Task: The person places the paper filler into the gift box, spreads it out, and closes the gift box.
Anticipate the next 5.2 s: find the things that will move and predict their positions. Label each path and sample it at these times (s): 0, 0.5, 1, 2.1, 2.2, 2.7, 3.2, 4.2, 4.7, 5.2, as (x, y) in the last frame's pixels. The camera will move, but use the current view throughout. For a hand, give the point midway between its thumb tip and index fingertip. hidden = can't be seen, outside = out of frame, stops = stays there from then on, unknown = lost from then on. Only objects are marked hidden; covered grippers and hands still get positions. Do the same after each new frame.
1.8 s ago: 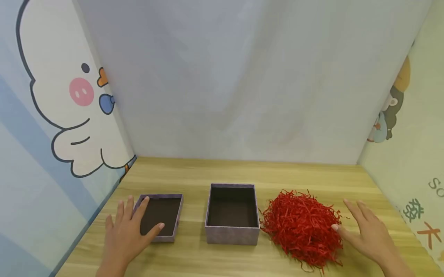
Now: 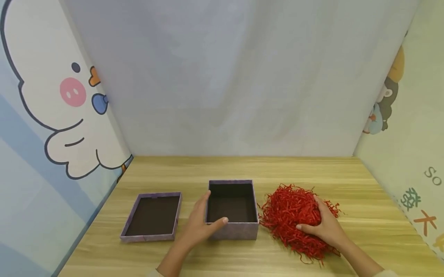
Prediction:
clump of red shredded paper: (300, 219) (300, 219) (300, 220) (311, 206) (315, 203) (322, 189) (325, 171) (334, 143) (299, 142) (266, 153)
right hand: (298, 204) (300, 209) (305, 211) (318, 190) (322, 187) (328, 174) (330, 156) (339, 119) (303, 122) (271, 130)

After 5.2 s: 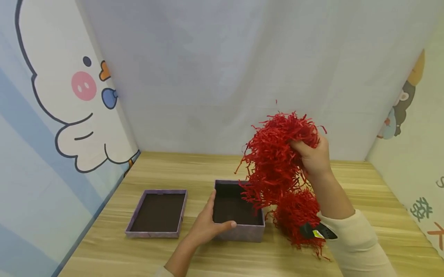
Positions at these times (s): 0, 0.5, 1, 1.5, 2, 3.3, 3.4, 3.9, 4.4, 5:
clump of red shredded paper: (277, 157) (253, 167) (239, 184) (228, 196) (224, 203) (232, 201) stops
right hand: (283, 133) (261, 144) (245, 163) (233, 181) (228, 194) (217, 211) (218, 212) (220, 200) (232, 196) (226, 194)

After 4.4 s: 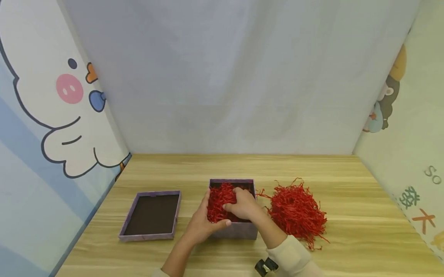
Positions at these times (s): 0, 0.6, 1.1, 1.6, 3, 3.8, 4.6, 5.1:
clump of red shredded paper: (298, 212) (298, 212) (298, 212) (298, 212) (298, 212) (298, 212) (298, 212) (289, 217)
right hand: (226, 195) (219, 193) (211, 210) (211, 214) (257, 191) (281, 202) (288, 195) (285, 206)

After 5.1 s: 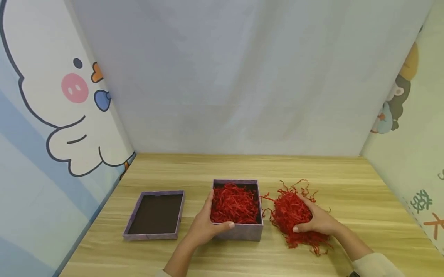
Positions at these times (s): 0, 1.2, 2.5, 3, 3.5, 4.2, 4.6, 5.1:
clump of red shredded paper: (297, 216) (303, 207) (306, 181) (288, 179) (267, 177) (241, 183) (228, 188) (224, 195)
right hand: (289, 205) (300, 201) (301, 173) (283, 171) (262, 169) (238, 177) (228, 186) (225, 195)

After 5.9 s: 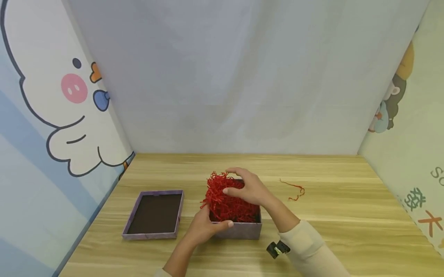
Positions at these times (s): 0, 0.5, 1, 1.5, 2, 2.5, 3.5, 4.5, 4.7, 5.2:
clump of red shredded paper: (225, 196) (221, 201) (222, 203) (225, 200) (227, 199) (226, 199) (226, 204) (227, 202) (226, 202) (230, 207)
left hand: (224, 204) (220, 201) (219, 200) (221, 199) (220, 200) (223, 200) (220, 201) (217, 201) (210, 205) (201, 209)
right hand: (221, 180) (216, 196) (215, 197) (225, 193) (231, 196) (222, 182) (214, 199) (220, 190) (221, 189) (210, 185)

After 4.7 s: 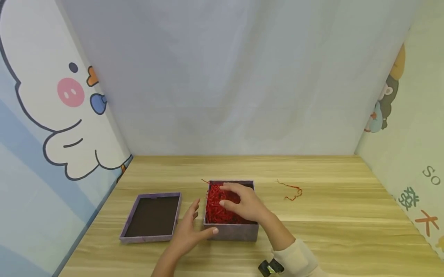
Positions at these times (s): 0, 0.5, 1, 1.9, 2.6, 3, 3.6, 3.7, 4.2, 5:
clump of red shredded paper: (221, 203) (225, 208) (227, 208) (231, 203) stops
purple gift box lid: (152, 217) (152, 217) (152, 217) (152, 217) (152, 217) (154, 217) (159, 217) (158, 217) (162, 215) (180, 206)
left hand: (207, 207) (197, 211) (182, 212) (150, 210) (137, 209) (137, 212) (145, 215) (146, 215) (146, 216) (163, 209)
right hand: (217, 191) (206, 187) (209, 190) (191, 194) (168, 211) (171, 218) (175, 221) (176, 221) (181, 221) (199, 212)

